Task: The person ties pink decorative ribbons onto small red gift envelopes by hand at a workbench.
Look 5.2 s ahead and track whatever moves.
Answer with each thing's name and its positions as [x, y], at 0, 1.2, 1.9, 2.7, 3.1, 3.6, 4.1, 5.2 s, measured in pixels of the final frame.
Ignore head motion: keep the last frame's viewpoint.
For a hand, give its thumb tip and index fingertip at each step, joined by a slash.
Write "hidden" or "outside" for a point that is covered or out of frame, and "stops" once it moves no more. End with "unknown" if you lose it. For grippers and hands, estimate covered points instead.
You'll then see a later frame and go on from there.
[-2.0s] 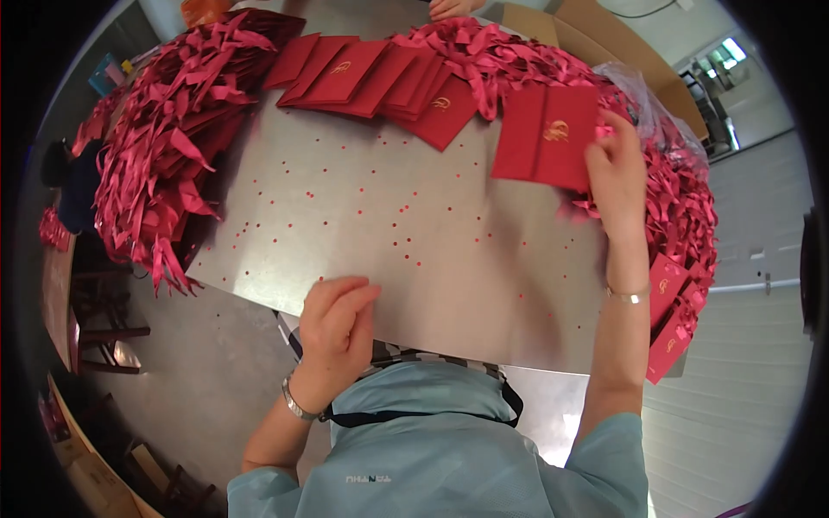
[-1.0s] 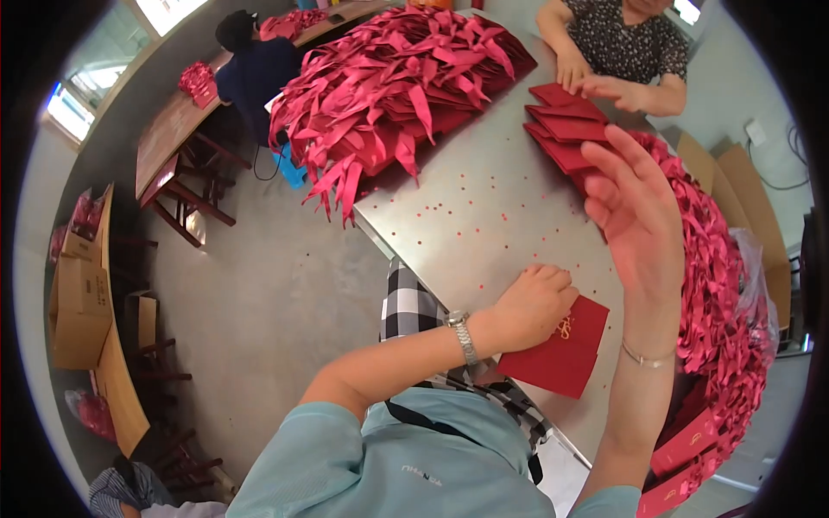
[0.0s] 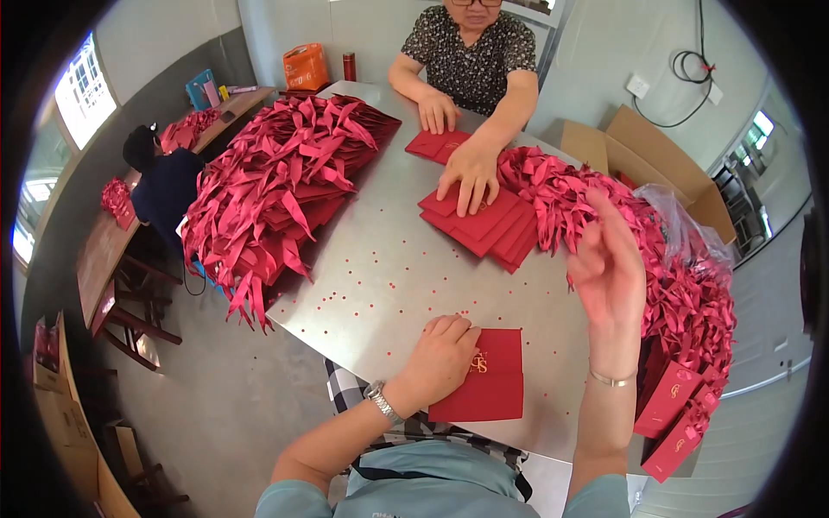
right hand: [600, 226]/[582, 199] [524, 322]/[518, 310] [444, 183]/[441, 167] [487, 216]/[484, 201] [495, 205]/[493, 194] [475, 187]/[466, 175] [467, 188]/[461, 180] [478, 181]/[476, 170]

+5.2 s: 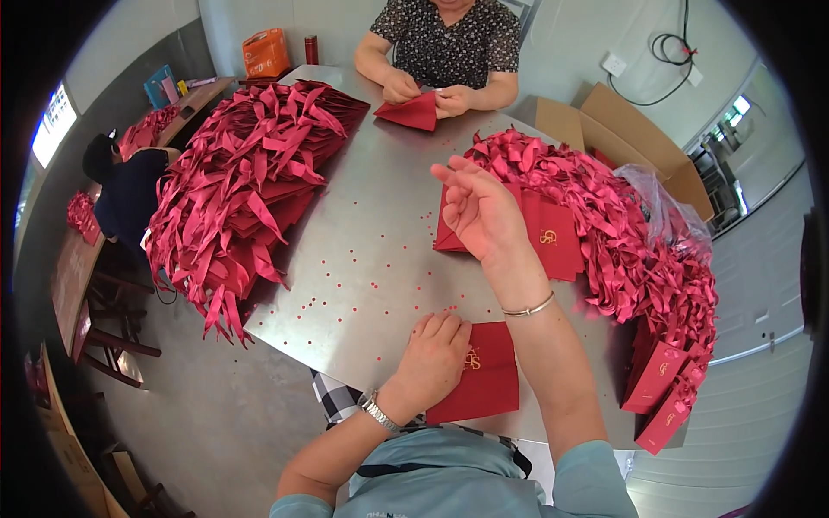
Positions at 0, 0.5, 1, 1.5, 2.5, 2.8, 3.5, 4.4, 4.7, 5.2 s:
red paper gift bag with gold logo: [477, 373] [478, 373] [471, 373] [473, 360] [480, 381] [482, 374] [485, 394] [487, 395] [484, 395] [477, 400]
pink satin ribbon: hidden hidden hidden hidden [570, 354] [593, 367] [557, 323] [561, 338] [558, 336] [551, 324]
left hand: [465, 349]/[468, 323] [465, 348]/[470, 324] [460, 347]/[465, 323] [475, 340]/[472, 312] [485, 343]/[484, 322] [492, 340]/[487, 317] [501, 357]/[491, 350] [493, 371]/[493, 362] [490, 369]/[495, 360] [486, 367]/[490, 351]
right hand: [460, 173]/[457, 161] [568, 295]/[575, 274] [537, 243]/[534, 221] [545, 313]/[542, 300] [588, 358]/[592, 346] [541, 340]/[541, 336] [518, 344]/[518, 340] [515, 368]/[518, 365] [513, 365]/[517, 362] [509, 370]/[509, 368]

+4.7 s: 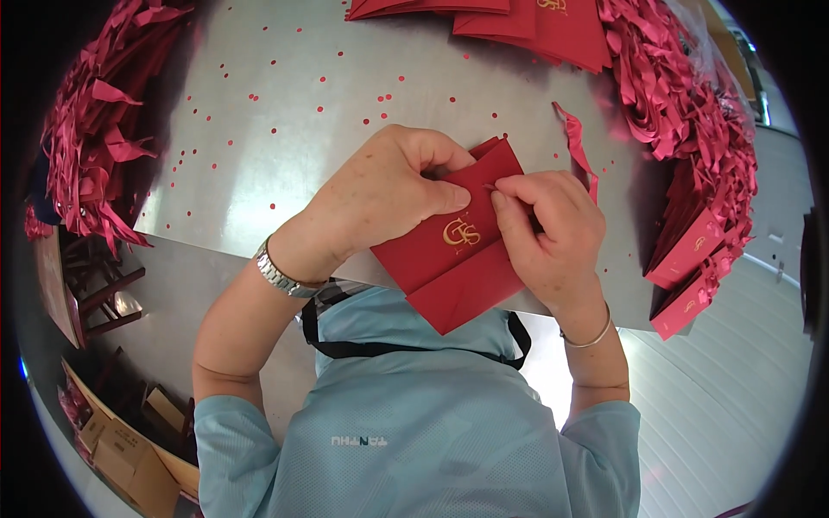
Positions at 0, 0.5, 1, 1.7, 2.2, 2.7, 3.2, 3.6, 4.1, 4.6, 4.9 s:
red paper gift bag with gold logo: [453, 241] [443, 247] [456, 223] [453, 225] [451, 222] [456, 224] [458, 235] [468, 237] [467, 213] [486, 221] [478, 217]
pink satin ribbon: [578, 153] [565, 131] [557, 120] [567, 135] [561, 124] [562, 126] [561, 127] [561, 128] [464, 164] [471, 169] [486, 159]
left hand: [460, 197]/[469, 181] [454, 192]/[460, 165] [451, 168]/[449, 149] [448, 176]/[463, 165] [447, 171]/[458, 162] [450, 177]/[456, 162] [443, 161]/[465, 157] [459, 160]/[482, 153] [320, 99]/[326, 92] [416, 260]/[403, 220] [404, 242]/[388, 211]
right hand: [500, 192]/[506, 188] [494, 199]/[493, 196] [491, 168]/[498, 164] [490, 173]/[494, 170] [496, 176]/[500, 174] [483, 164]/[490, 165] [487, 175]/[498, 155] [488, 187]/[502, 154] [444, 250]/[443, 219] [555, 122]/[542, 102] [610, 168]/[606, 155]

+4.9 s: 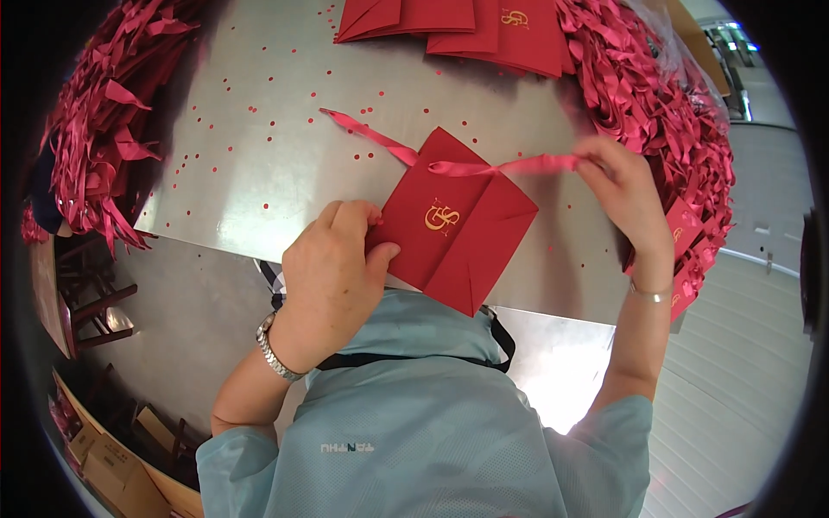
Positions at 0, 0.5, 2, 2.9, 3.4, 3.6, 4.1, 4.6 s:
red paper gift bag with gold logo: [453, 220] [451, 211] [431, 199] [430, 191] [437, 200] [435, 200] [432, 203] [442, 200]
pink satin ribbon: [460, 168] [491, 175] [416, 147] [441, 155] [427, 193] [403, 175] [397, 177] [394, 174]
left hand: [386, 246]/[371, 217] [375, 210]/[372, 190] [364, 212]/[373, 203] [351, 193]/[366, 187] [315, 164]/[322, 159] [259, 120]/[267, 96] [338, 97]/[341, 90] [355, 233]/[363, 209]
right hand: [578, 169]/[573, 157] [625, 346]/[611, 312] [399, 210]/[407, 208] [436, 250]/[443, 220] [447, 263]/[486, 163] [446, 264]/[476, 169] [446, 264]/[468, 182] [485, 215]/[513, 155]

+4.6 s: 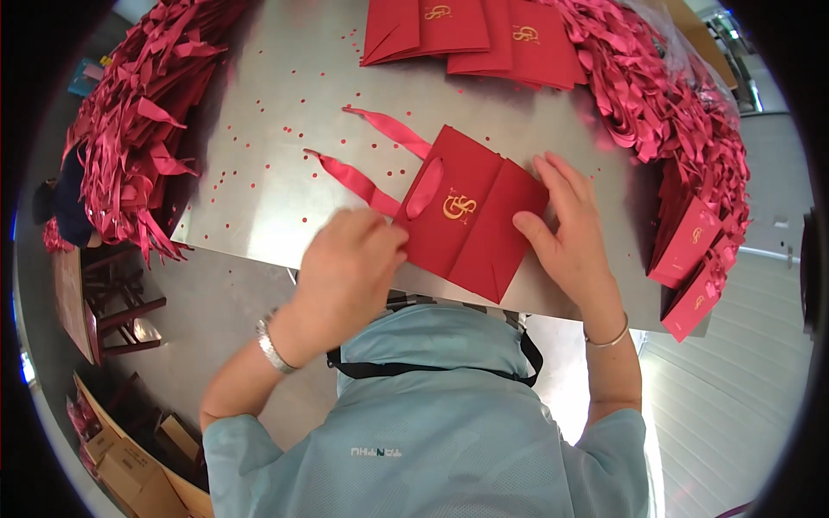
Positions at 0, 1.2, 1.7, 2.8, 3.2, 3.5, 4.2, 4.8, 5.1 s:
red paper gift bag with gold logo: [469, 212] [471, 188] [457, 201] [442, 219] [440, 212] [448, 233] [453, 243] [451, 249] [451, 250]
pink satin ribbon: [424, 189] [426, 95] [419, 98] [414, 108] [404, 98] [418, 109] [410, 107] [446, 127] [442, 133]
pink satin ribbon: hidden hidden [563, 174] [565, 140] [565, 126] [577, 152] [578, 165] [476, 186] [488, 204]
left hand: [388, 245]/[396, 222] [442, 151]/[435, 119] [431, 153]/[425, 132] [431, 164]/[445, 153] [425, 158]/[446, 140] [434, 157]/[446, 151] [451, 174]/[457, 164] [355, 138]/[366, 120] [395, 210]/[394, 198]
right hand: [510, 225]/[533, 167] [596, 115]/[599, 109] [582, 153]/[591, 149] [466, 163]/[475, 163] [457, 147]/[461, 134] [455, 162]/[462, 149] [464, 178]/[471, 166] [478, 196]/[477, 169] [509, 222]/[500, 179]

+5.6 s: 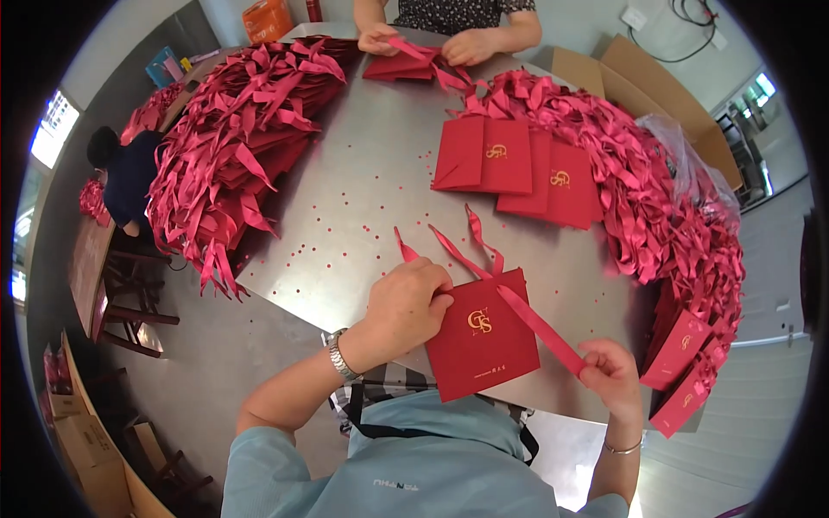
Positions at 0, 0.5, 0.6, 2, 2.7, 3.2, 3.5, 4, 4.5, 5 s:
red paper gift bag with gold logo: [481, 335] [479, 331] [480, 331] [489, 328] [482, 333] [483, 329] [490, 334] [483, 333] [481, 328] [495, 322]
pink satin ribbon: [484, 243] [484, 237] [485, 239] [493, 232] [487, 237] [488, 229] [486, 239] [480, 236] [479, 227] [486, 227]
pink satin ribbon: [521, 308] [525, 304] [526, 306] [503, 313] [513, 287] [515, 281] [514, 293] [509, 285] [508, 276] [513, 271]
left hand: [444, 299]/[441, 291] [445, 293]/[440, 286] [446, 293]/[441, 286] [454, 294]/[453, 288] [450, 297]/[456, 291] [452, 292]/[453, 286] [460, 305]/[454, 298] [444, 302]/[448, 294] [445, 300]/[448, 292] [459, 295]/[463, 288]
right hand: [579, 373]/[578, 350] [600, 380]/[589, 363] [601, 380]/[596, 362] [494, 294]/[493, 293] [468, 316]/[476, 321] [472, 307]/[479, 310] [468, 315]/[479, 318] [469, 312]/[477, 313] [465, 305]/[474, 307] [472, 301]/[480, 292]

